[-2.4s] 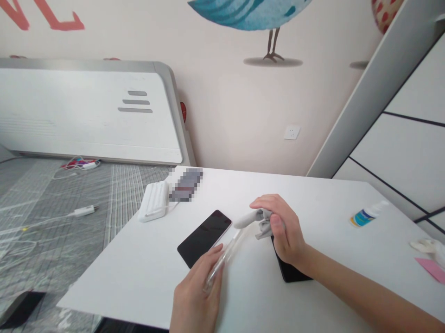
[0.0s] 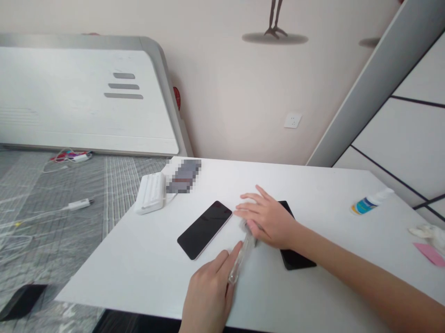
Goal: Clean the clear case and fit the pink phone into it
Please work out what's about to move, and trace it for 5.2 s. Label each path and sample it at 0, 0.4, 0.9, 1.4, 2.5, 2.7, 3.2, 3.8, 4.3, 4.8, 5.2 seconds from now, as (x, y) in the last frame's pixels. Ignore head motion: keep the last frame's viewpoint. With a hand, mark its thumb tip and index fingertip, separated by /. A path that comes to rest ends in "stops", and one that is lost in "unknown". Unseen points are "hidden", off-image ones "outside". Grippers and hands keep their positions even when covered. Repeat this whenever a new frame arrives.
clear phone case: (243, 251) (243, 251) (242, 253) (257, 227) (242, 253) stops
grey cleaning cloth: (249, 229) (249, 231) hidden hidden (252, 238) (252, 239) (252, 240) (252, 240) (252, 243) (253, 242) (249, 248)
left hand: (224, 272)/(240, 256) (222, 275)/(241, 255) (224, 271)/(239, 257) (224, 270)/(235, 272) (228, 267)/(242, 247) (229, 266)/(242, 248) (228, 267)/(241, 254) (227, 268)/(241, 248) (228, 268)/(242, 248) (226, 268)/(240, 253) (225, 271)/(238, 260)
right hand: (243, 231)/(229, 224) (243, 234)/(230, 226) (243, 230)/(231, 219) (235, 250)/(220, 236) (244, 248)/(237, 243) (242, 249)/(238, 244) (246, 247)/(242, 251) (251, 246)/(243, 249) (251, 240)/(241, 249) (247, 245)/(239, 251) (239, 245)/(235, 242)

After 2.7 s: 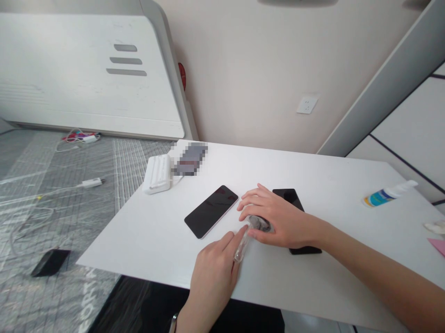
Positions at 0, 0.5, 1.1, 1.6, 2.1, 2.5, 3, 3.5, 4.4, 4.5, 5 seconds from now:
clear phone case: (248, 236) (247, 236) (247, 237) (247, 237) (246, 238) (249, 238) (251, 239) (248, 220) (250, 226) (244, 240) (246, 236)
grey cleaning cloth: (258, 223) (258, 223) (258, 224) (258, 226) (259, 226) (254, 231) (265, 236) (237, 244) (236, 253) (234, 218) (247, 197)
left hand: (234, 246)/(247, 231) (232, 247)/(245, 236) (231, 248)/(246, 231) (232, 248)/(247, 231) (230, 248)/(245, 235) (230, 250)/(243, 242) (237, 255)/(242, 226) (241, 260)/(228, 222) (253, 261)/(220, 214) stops
right hand: (248, 232)/(243, 226) (252, 230)/(248, 233) (256, 229)/(249, 232) (257, 224)/(247, 232) (253, 228)/(244, 233) (245, 228)/(240, 224) (249, 215)/(241, 214) (242, 239)/(244, 244) (240, 255)/(231, 261) (249, 226)/(240, 234) (252, 218)/(243, 221)

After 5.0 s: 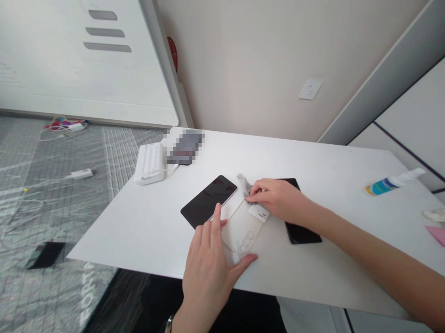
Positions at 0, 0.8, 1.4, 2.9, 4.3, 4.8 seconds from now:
clear phone case: (245, 228) (244, 228) (251, 210) (244, 226) stops
grey cleaning cloth: (245, 187) (249, 190) (233, 238) (255, 214) (255, 238) (261, 224)
right hand: (251, 208)/(242, 212) (254, 203)/(245, 209) (250, 228)/(241, 236) (263, 224)/(256, 234) (256, 240)/(260, 248) (255, 223)/(254, 229)

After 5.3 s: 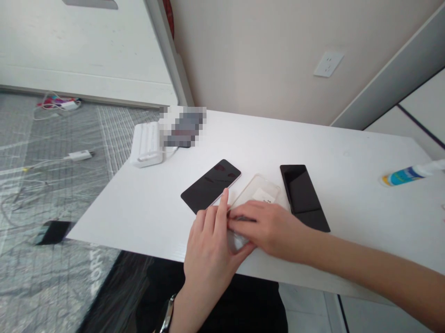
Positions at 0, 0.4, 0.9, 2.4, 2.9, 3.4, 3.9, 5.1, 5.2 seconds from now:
clear phone case: (253, 200) (254, 198) (252, 200) (242, 213) (244, 219) (246, 214) (274, 238) stops
grey cleaning cloth: (240, 233) (233, 225) (236, 220) (241, 185) (246, 191) (257, 178) (282, 156) stops
pink phone: (211, 187) (211, 187) (211, 187) (211, 187) (211, 187) (211, 187) (211, 187) (251, 224) (253, 228)
black phone: (304, 198) (304, 198) (304, 198) (304, 198) (304, 198) (304, 198) (325, 181) (318, 180) (318, 180)
left hand: (257, 235)/(227, 190) (250, 230)/(219, 190) (249, 231)/(217, 190) (251, 231)/(219, 191) (242, 231)/(220, 192) (232, 234)/(229, 224) (234, 215)/(225, 194) (237, 239)/(222, 209) (241, 250)/(228, 211)
right hand: (246, 219)/(234, 219) (237, 237)/(224, 205) (237, 285)/(226, 206) (236, 251)/(235, 186) (246, 207)/(233, 198) (265, 172)/(264, 184) (287, 148)/(292, 162) (282, 154)/(279, 159) (279, 161)/(275, 157)

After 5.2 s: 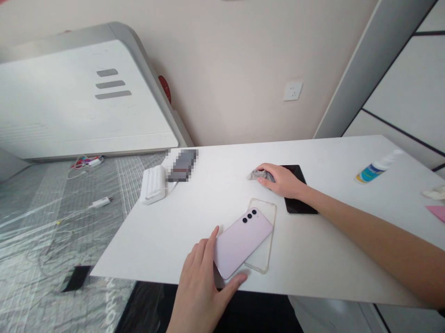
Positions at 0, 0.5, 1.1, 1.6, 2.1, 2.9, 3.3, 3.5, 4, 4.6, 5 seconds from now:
grey cleaning cloth: (260, 175) (245, 218) (244, 207) (247, 212) (234, 243) (239, 225) (259, 205) (237, 248) (258, 202) (251, 235) (251, 237)
pink phone: (242, 242) (244, 237) (243, 235) (242, 237) (243, 231) (242, 235) (245, 234) (244, 229) (245, 234) (241, 232) (242, 231)
left hand: (235, 265)/(219, 230) (250, 267)/(224, 239) (245, 257)/(223, 239) (244, 255)/(224, 237) (242, 253)/(222, 239) (243, 254)/(223, 237) (245, 255)/(223, 235) (243, 254)/(223, 237) (246, 255)/(223, 235) stops
right hand: (259, 179)/(256, 176) (255, 243)/(238, 229) (251, 274)/(238, 217) (257, 299)/(237, 227) (253, 296)/(229, 243) (253, 288)/(232, 235) (258, 271)/(243, 222) (264, 289)/(239, 245) (253, 278)/(242, 217) (263, 307)/(240, 244) (262, 293)/(241, 241)

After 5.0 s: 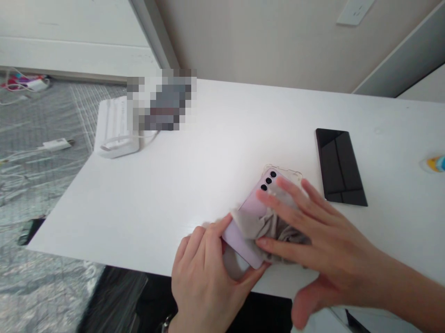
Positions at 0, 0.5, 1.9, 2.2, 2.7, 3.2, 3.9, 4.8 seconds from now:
grey cleaning cloth: (273, 229) (300, 207) (280, 212) (292, 203) (250, 227) (292, 185) (287, 192) (297, 183)
pink phone: (256, 216) (256, 217) (257, 217) (257, 218) (261, 216) (258, 220) (256, 222) (265, 215)
left hand: (263, 251)/(229, 223) (265, 250)/(230, 217) (264, 249)/(231, 216) (265, 251)/(230, 217) (264, 249)/(231, 220) (264, 249)/(230, 218) (262, 249)/(227, 216) (261, 255)/(269, 181)
right hand: (289, 318)/(257, 234) (279, 251)/(276, 209) (291, 301)/(261, 232) (287, 275)/(266, 218) (286, 290)/(258, 218) (273, 271)/(263, 191) (273, 264)/(262, 188) (277, 215)/(287, 169)

